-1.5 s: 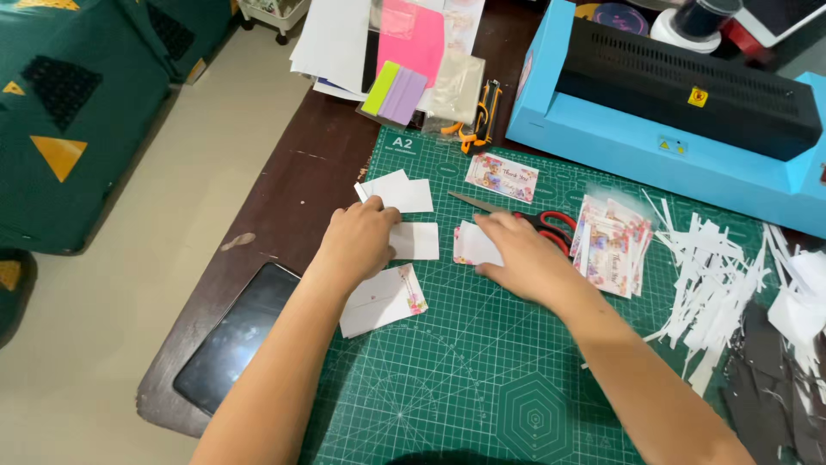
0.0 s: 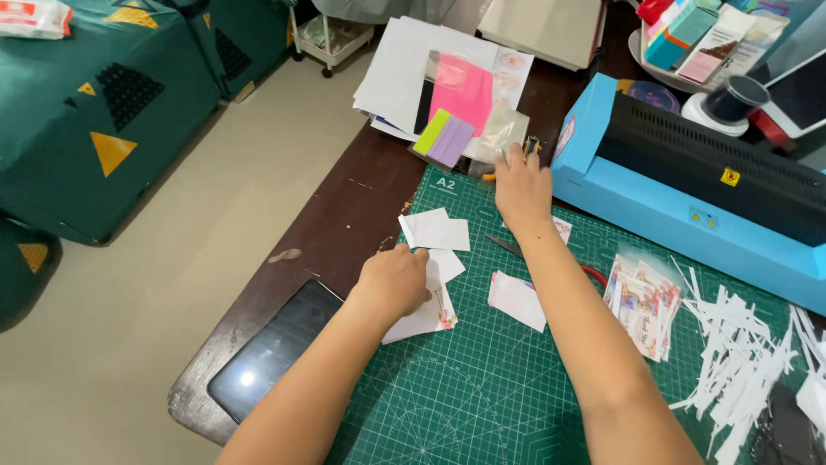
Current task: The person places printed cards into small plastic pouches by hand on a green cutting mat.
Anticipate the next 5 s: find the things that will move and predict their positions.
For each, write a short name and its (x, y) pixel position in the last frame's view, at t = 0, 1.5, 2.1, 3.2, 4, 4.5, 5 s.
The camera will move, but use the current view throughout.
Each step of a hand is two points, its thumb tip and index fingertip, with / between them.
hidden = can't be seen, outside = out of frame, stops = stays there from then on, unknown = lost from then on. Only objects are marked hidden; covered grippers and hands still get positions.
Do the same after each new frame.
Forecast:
clear plastic pouch: hidden (397, 180) (398, 196) (418, 195) (435, 204) (445, 213) (448, 223)
white paper pieces: (435, 231) (435, 231) (431, 265) outside outside stops
white paper slip: (443, 266) (434, 264) (437, 274) outside hidden hidden hidden
white paper slip: (518, 300) (518, 300) (518, 300) (518, 300) (516, 302) (520, 310) (753, 356)
left hand: (425, 295)/(415, 265) (403, 184)/(400, 187) (401, 185)/(397, 190) (421, 201)/(420, 204) (436, 212)/(432, 214) (443, 217)/(440, 220) (449, 220)/(446, 227)
right hand: (501, 170)/(500, 158) (456, 230)/(433, 203) (439, 285)/(411, 244) outside (514, 337)/(519, 293) (548, 324)/(486, 304) (790, 338)/(777, 328)

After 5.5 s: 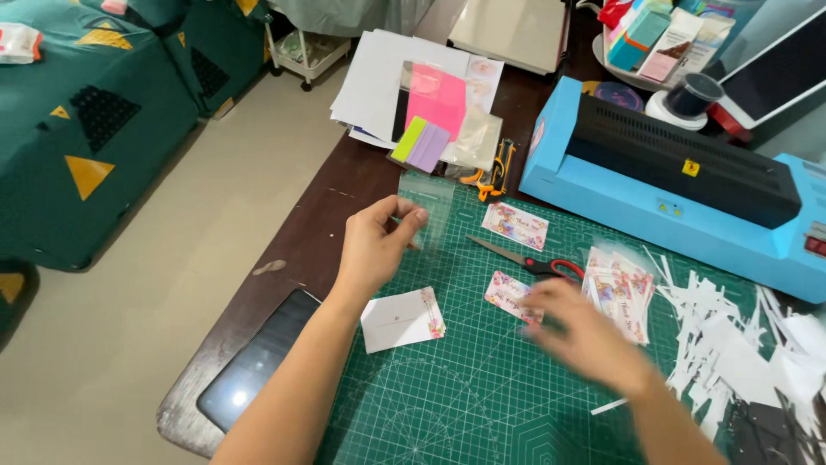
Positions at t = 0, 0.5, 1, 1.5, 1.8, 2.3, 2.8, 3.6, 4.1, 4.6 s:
clear plastic pouch: (423, 213) (419, 219) (413, 213) (410, 213) (431, 237) (441, 232) (439, 225) (438, 221) (431, 228) (430, 223)
white backing card with floral edge: (401, 319) (404, 317) (414, 283) (431, 283) (443, 258) (454, 252) (461, 243) (467, 221) (459, 237) (459, 231)
left hand: (423, 213)/(420, 225) (415, 213)/(413, 222) (411, 212)/(411, 218) (413, 207)/(414, 218) (426, 246)/(424, 246) (438, 239)/(436, 246) (441, 232)/(440, 243) (433, 231)/(434, 232) (441, 233)/(442, 239) (443, 231)/(442, 238)
right hand: (524, 331)/(514, 305) (426, 349)/(431, 300) (443, 280)/(442, 282) (462, 266)/(470, 274) (476, 244)/(471, 251) (490, 251)/(473, 239) (485, 266)/(475, 204) (494, 227)/(496, 218) (487, 230)/(486, 223) (483, 237)/(475, 218)

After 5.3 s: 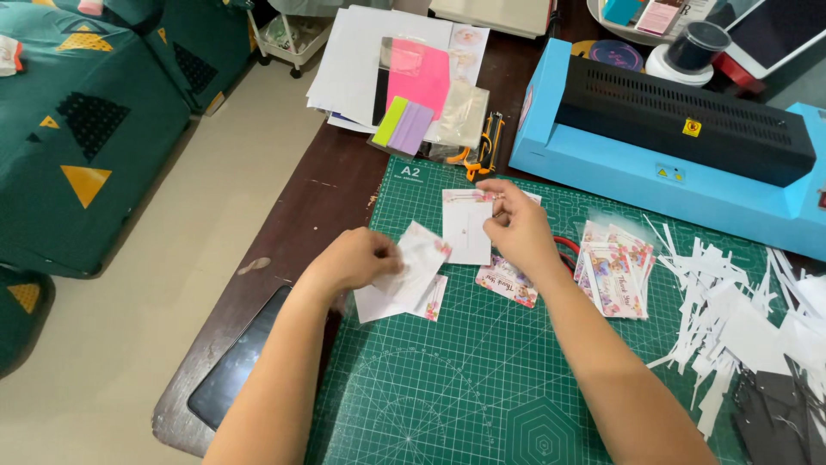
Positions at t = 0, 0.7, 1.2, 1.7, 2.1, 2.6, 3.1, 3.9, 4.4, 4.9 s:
clear plastic pouch: (374, 274) (432, 249) (438, 229) (461, 256) (463, 260) (466, 274) (458, 292) (450, 252) (452, 255) (445, 285)
white backing card with floral edge: (467, 226) (506, 181) (492, 218) (502, 245) (503, 253) (500, 263) (463, 240) (449, 221) (449, 227) (447, 258)
left hand: (400, 268)/(394, 269) (438, 249)/(435, 249) (431, 237)/(433, 234) (444, 259)/(448, 260) (451, 268)/(450, 269) (455, 273)/(454, 272) (458, 258)/(456, 231) (443, 237)/(443, 206) (453, 232)/(444, 231) (448, 229)/(442, 229)
right hand: (495, 226)/(481, 183) (540, 179)/(567, 149) (533, 215)/(526, 200) (532, 223)/(518, 215) (531, 231)/(515, 224) (524, 237)/(506, 234) (492, 217)/(472, 209) (466, 230)/(467, 194) (462, 234)/(462, 222) (460, 232)/(463, 231)

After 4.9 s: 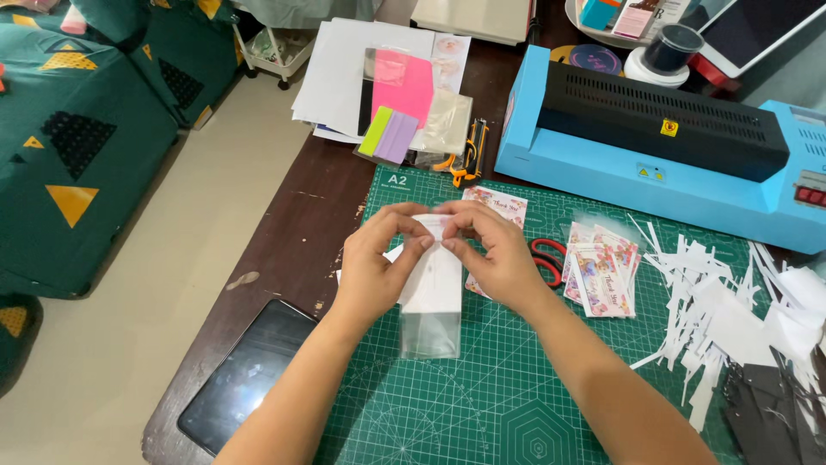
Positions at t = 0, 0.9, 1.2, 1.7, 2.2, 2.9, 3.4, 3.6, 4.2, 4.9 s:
clear plastic pouch: (431, 292) (452, 270) (459, 278) (427, 247) (427, 251) (448, 269) (443, 269) (453, 281) (455, 278) (456, 274)
white backing card with floral edge: (432, 265) (452, 274) (459, 284) (428, 255) (426, 259) (447, 275) (441, 275) (451, 287) stops
floral thank-you card: (483, 284) (483, 284) (483, 284) (490, 282) (509, 293) (527, 224) (517, 209) (524, 205) (494, 231) (464, 266)
left hand: (431, 236)/(426, 236) (467, 265)/(462, 262) (473, 268)/(468, 267) (437, 239)/(432, 244) (435, 243)/(431, 243) (459, 265)/(454, 256) (452, 267)/(447, 257) (460, 283)/(452, 268) (463, 277)/(454, 278) (464, 264)/(457, 273)
right hand: (444, 239)/(447, 237) (471, 218)/(475, 214) (476, 210)/(475, 213) (508, 308)/(470, 257) (528, 320)/(490, 263) (541, 229)/(534, 185) (526, 228)/(542, 166) (529, 221)/(544, 175) (503, 244)/(516, 186) (494, 237)/(493, 231)

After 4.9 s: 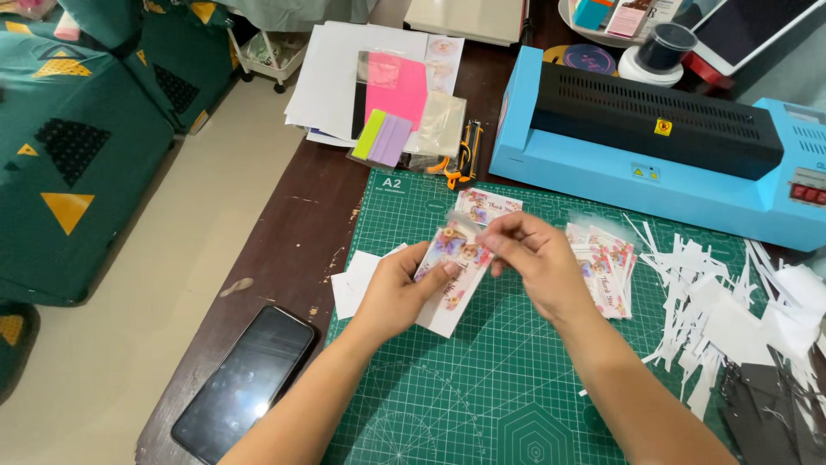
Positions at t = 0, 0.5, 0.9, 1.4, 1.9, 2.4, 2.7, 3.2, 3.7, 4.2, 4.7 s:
clear plastic pouch: (450, 276) (452, 286) (462, 295) (459, 295) (470, 228) (474, 240) (475, 243) (480, 248) (479, 251) (482, 238) (482, 245)
white backing card with floral edge: (448, 284) (449, 292) (460, 300) (458, 300) (465, 233) (466, 246) (468, 248) (475, 253) (470, 254) (475, 242) (474, 248)
floral thank-you card: (457, 269) (452, 290) (462, 299) (459, 299) (465, 227) (466, 242) (467, 242) (474, 247) (475, 253) (480, 237) (474, 246)
left hand: (458, 266)/(452, 275) (465, 275)/(460, 279) (449, 260)/(463, 273) (448, 261)/(461, 270) (423, 244)/(429, 248) (426, 250)/(436, 249) (416, 242)/(441, 249) (416, 241)/(425, 242) (407, 238)/(414, 246) (414, 242)/(421, 249) (418, 243)/(425, 253)
right hand: (488, 238)/(487, 232) (475, 258)/(468, 250) (485, 244)/(471, 254) (482, 250)/(466, 267) (553, 255)/(512, 221) (514, 252)/(513, 238) (509, 250)/(513, 247) (518, 249)/(518, 252) (521, 260)/(523, 253) (518, 233)/(523, 226) (512, 247)/(519, 239)

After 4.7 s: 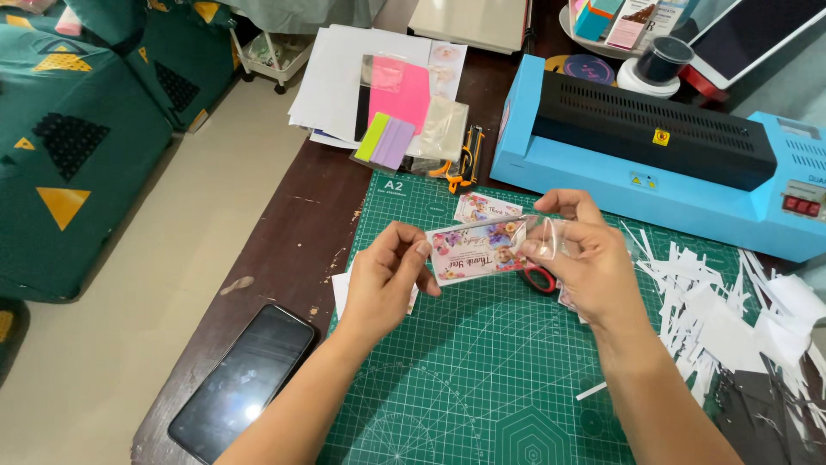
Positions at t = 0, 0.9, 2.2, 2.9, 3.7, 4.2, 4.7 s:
clear plastic pouch: (488, 248) (476, 238) (594, 272) (610, 279) (610, 279) (613, 279) (576, 323)
stack of white floral-edged backing cards: (365, 287) (365, 287) (370, 290) (432, 277) (448, 247) (402, 127) (409, 131)
floral thank-you card: (480, 249) (472, 239) (594, 278) (610, 286) (610, 286) (611, 285) (576, 324)
left hand: (423, 245)/(430, 255) (439, 256)/(442, 248) (372, 309)/(355, 254) (401, 269)/(407, 263) (406, 253)/(407, 238) (392, 130)/(360, 111) (555, 320)/(540, 326)
right hand: (515, 251)/(523, 244) (530, 236)/(521, 223) (592, 267)/(606, 228) (458, 280)/(451, 271) (477, 271)/(481, 226) (585, 285)/(633, 231) (585, 306)/(608, 235)

